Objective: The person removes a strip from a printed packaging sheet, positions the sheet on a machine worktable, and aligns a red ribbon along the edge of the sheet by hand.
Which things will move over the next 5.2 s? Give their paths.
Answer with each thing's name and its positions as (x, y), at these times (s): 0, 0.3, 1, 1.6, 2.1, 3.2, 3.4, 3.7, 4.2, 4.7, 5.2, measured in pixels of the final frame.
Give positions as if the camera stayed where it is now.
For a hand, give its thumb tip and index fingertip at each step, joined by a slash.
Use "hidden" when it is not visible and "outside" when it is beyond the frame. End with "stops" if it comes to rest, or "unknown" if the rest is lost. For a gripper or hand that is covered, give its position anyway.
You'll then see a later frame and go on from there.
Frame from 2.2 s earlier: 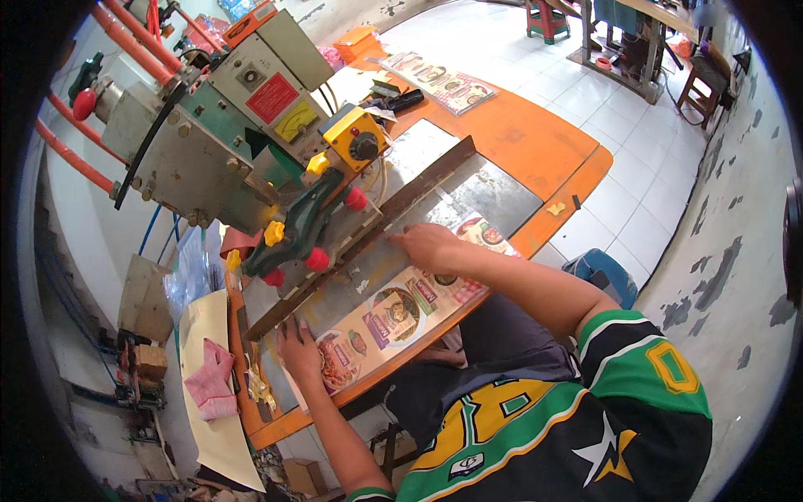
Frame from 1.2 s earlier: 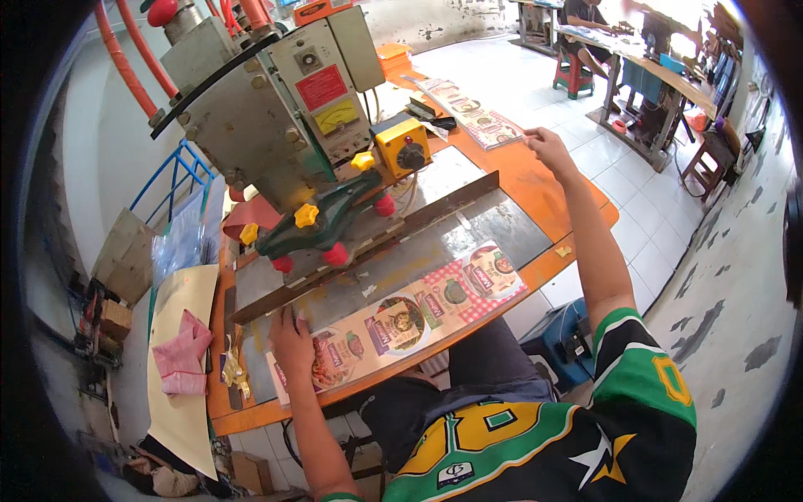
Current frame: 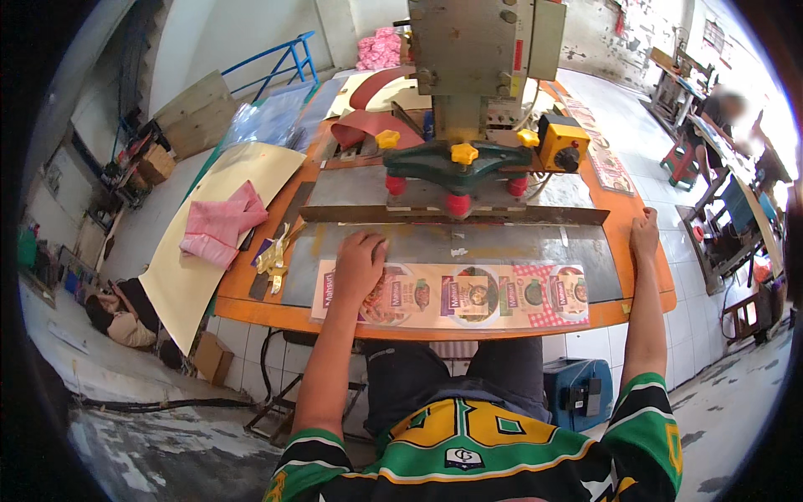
left hand: (383, 245)/(380, 238) (385, 243)/(384, 237) (379, 242)/(377, 241) (373, 242)/(371, 240) (372, 239)/(369, 239) (359, 235)/(353, 233) stops

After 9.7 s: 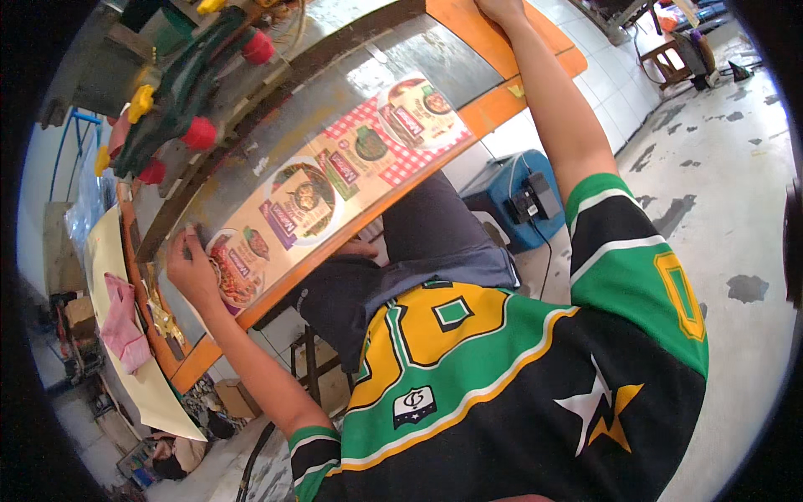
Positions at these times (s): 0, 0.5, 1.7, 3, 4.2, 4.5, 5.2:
left hand: (189, 230)/(187, 229) (190, 232)/(189, 228) (187, 231)/(187, 228) (189, 230)/(188, 226) (187, 230)/(186, 228) (181, 232)/(183, 231) (153, 258)/(156, 257)

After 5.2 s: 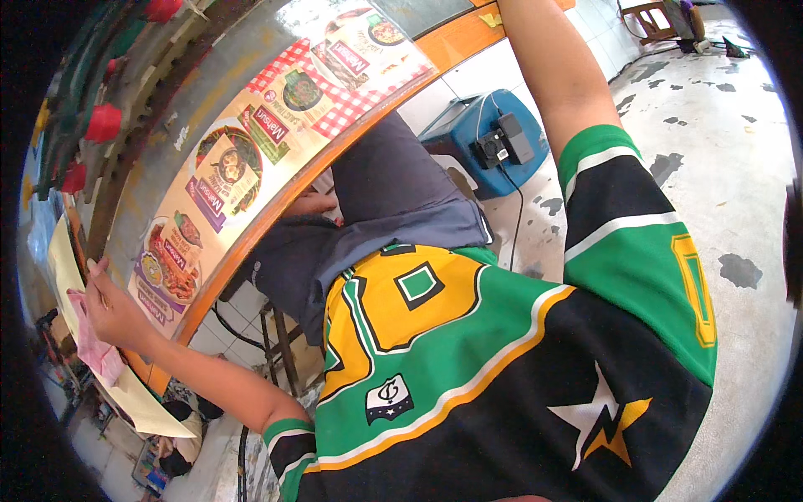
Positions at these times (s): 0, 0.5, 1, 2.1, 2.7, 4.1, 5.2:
left hand: (94, 268)/(99, 263) (160, 274)/(162, 259) (188, 262)/(192, 252) (190, 258)/(192, 250) (197, 258)/(198, 254) (196, 253)/(198, 252) (203, 247)/(202, 249)

